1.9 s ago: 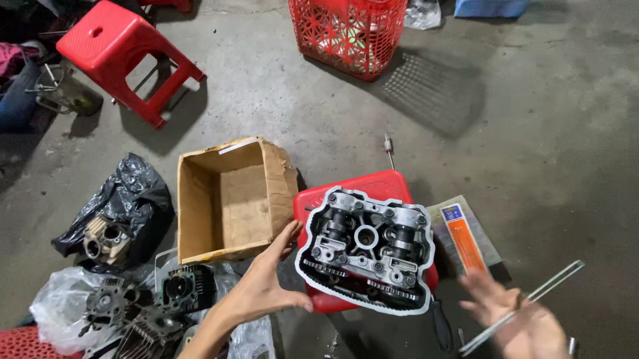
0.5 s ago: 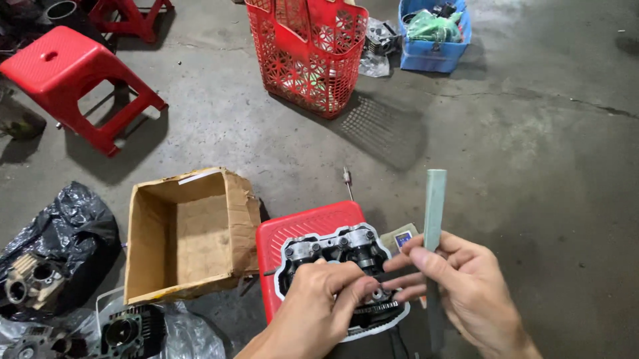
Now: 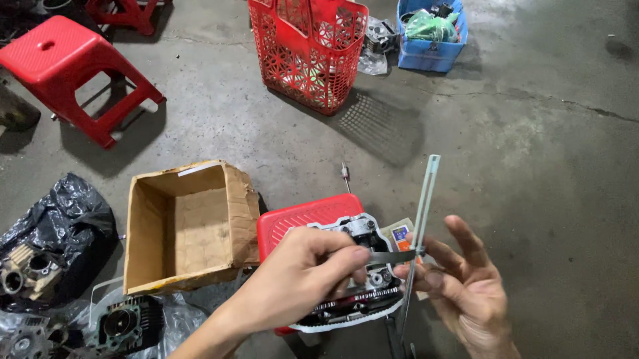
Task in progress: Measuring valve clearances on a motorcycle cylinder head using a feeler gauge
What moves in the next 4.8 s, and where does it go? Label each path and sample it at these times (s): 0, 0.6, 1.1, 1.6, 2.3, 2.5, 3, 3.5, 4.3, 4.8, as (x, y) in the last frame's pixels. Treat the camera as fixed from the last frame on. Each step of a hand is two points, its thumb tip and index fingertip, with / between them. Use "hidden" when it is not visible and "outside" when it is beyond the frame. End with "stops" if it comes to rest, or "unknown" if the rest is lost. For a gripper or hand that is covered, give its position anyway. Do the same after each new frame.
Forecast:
feeler gauge with pale green metal case: (415, 253) (414, 258) (467, 257) (393, 257) (365, 252) (368, 246) (349, 250) (332, 246) (352, 244) (333, 247)
left hand: (361, 256)/(357, 289) (350, 280)/(341, 286) (295, 294)/(299, 243) (304, 278)/(311, 246) (308, 276)/(314, 243) (310, 281)/(313, 240) (303, 273)/(311, 241) (306, 272)/(312, 243) (304, 270)/(312, 242) (306, 275)/(311, 243)
right hand: (437, 283)/(456, 219) (414, 268)/(402, 260) (445, 269)/(444, 261) (379, 264)/(382, 253) (361, 262)/(364, 248) (368, 259)/(368, 243) (349, 259)/(357, 247) (337, 263)/(342, 245) (344, 247)/(349, 245) (337, 258)/(342, 250)

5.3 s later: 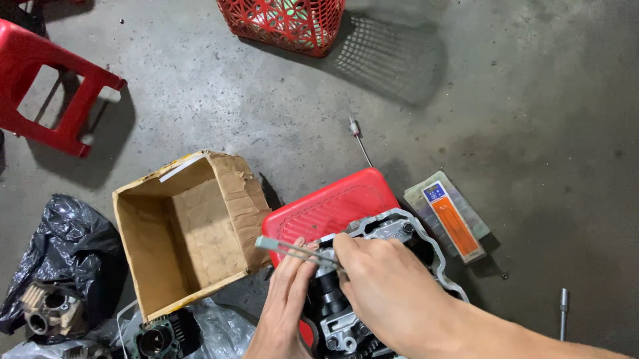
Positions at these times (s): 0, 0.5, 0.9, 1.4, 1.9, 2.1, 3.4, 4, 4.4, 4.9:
feeler gauge with pale green metal case: (334, 263) (359, 259) (348, 261) (400, 286) (419, 327) outside (527, 284) (402, 252) (381, 245) (377, 248)
silver twin-cam cylinder head: (371, 291) (367, 296) (364, 300) (359, 306) (359, 306) (359, 306) (359, 306) (377, 302) stops
left hand: (335, 315)/(321, 258) (349, 348)/(317, 261) outside/(314, 258) (343, 332)/(337, 294) (363, 347)/outside outside (328, 308)/(326, 299) (319, 324)/(312, 274) (341, 312)/(334, 278) (333, 310)/(332, 276)
right hand: (351, 277)/(351, 266) (358, 271)/(364, 266) (356, 285)/(358, 264) (401, 283)/(377, 272) (433, 323)/(403, 301) outside/(472, 309) (496, 325)/(483, 319) (397, 292)/(385, 291) (385, 294)/(373, 292) (376, 299)/(368, 294)

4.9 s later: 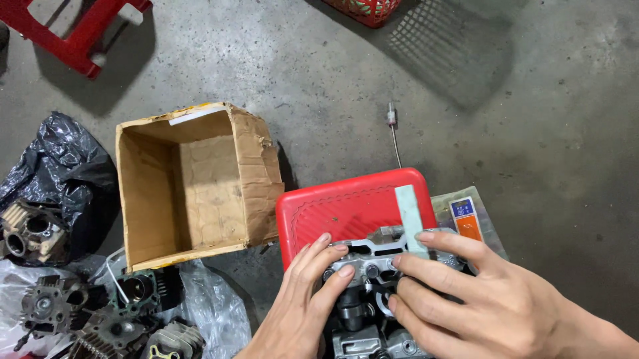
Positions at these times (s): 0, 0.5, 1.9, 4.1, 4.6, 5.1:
feeler gauge with pale green metal case: (418, 253) (420, 256) (389, 250) (380, 292) (411, 278) (385, 280)
silver twin-cam cylinder head: (393, 307) (391, 307) (393, 298) (402, 295) (395, 295) (396, 292)
left hand: (345, 303)/(354, 269) (343, 305)/(352, 267) (331, 298)/(334, 261) (324, 303)/(326, 275) (334, 296)/(332, 273) (339, 294)/(338, 269)
right hand: (406, 309)/(398, 301) (397, 311)/(407, 311) (388, 306)/(381, 298) (386, 297)/(347, 280) (409, 296)/(393, 299) (385, 304)/(380, 311)

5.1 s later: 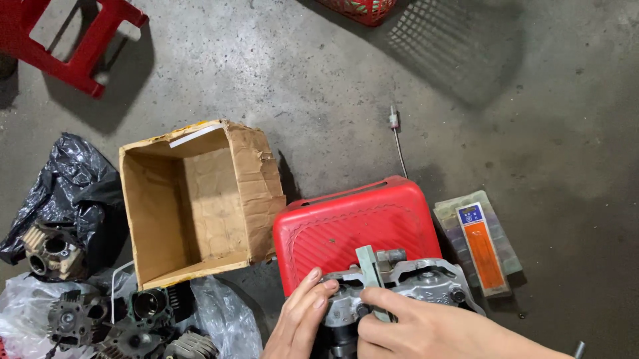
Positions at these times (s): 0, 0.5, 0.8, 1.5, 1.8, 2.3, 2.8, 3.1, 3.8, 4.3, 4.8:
feeler gauge with pale green metal case: (379, 309) (377, 303) (386, 325) (442, 321) outside outside outside outside outside (244, 339) (253, 350)
left hand: (334, 323)/(331, 299) (332, 327)/(332, 301) (332, 334)/(333, 302) (329, 345)/(327, 294) outside/(317, 286) outside/(306, 324) outside outside/(351, 296) outside outside/(284, 355) (273, 354)/(281, 345)
right hand: (379, 336)/(374, 343) (397, 327)/(380, 326) (413, 325)/(380, 319) outside outside outside outside outside outside outside/(523, 295) outside/(532, 350)

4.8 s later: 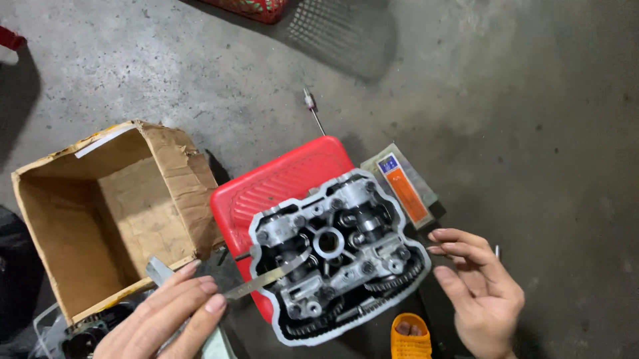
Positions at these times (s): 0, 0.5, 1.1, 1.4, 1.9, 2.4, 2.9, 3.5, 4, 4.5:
feeler gauge with pale green metal case: (195, 314) (199, 324) (273, 307) (286, 268) (283, 245) (246, 175) (233, 287) (217, 183) (213, 321) (361, 323)
silver twin-cam cylinder head: (334, 257) (334, 257) (344, 252) (335, 253) (327, 246) (328, 255) (327, 256) (320, 235) (319, 233) (305, 246)
left hand: (219, 316)/(224, 301) (215, 336)/(217, 312) (286, 319)/(293, 284) (288, 279)/(304, 251) (292, 261)/(309, 237) (254, 184)/(256, 183) (249, 296)/(264, 279) (236, 190)/(238, 183) (236, 323)/(241, 307) (341, 339)/(327, 301)
right hand: (440, 275)/(445, 247) (436, 289)/(453, 235) (412, 282)/(412, 261) (419, 279)/(415, 267) (411, 294)/(410, 258) (413, 294)/(386, 278) (423, 205)/(388, 184) (379, 280)/(388, 239) (386, 208)/(367, 173) (409, 326)/(383, 262)

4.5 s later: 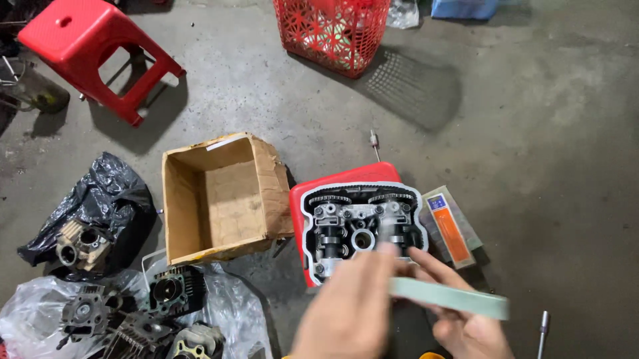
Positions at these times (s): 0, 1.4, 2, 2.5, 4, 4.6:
feeler gauge with pale green metal case: (399, 287) hidden (483, 233) (390, 205) (385, 217) (381, 217)
silver twin-cam cylinder head: (362, 233) (362, 233) (366, 234) (371, 245) stops
left hand: (385, 285)/(382, 251) (544, 292)/(515, 294) (333, 299)/(321, 183) (335, 283)/(330, 194) stops
right hand: (437, 305)/(422, 257) (569, 325)/(597, 310) (467, 261)/(459, 246) (375, 232)/(373, 227) (360, 237)/(372, 239) (361, 236)/(360, 230)

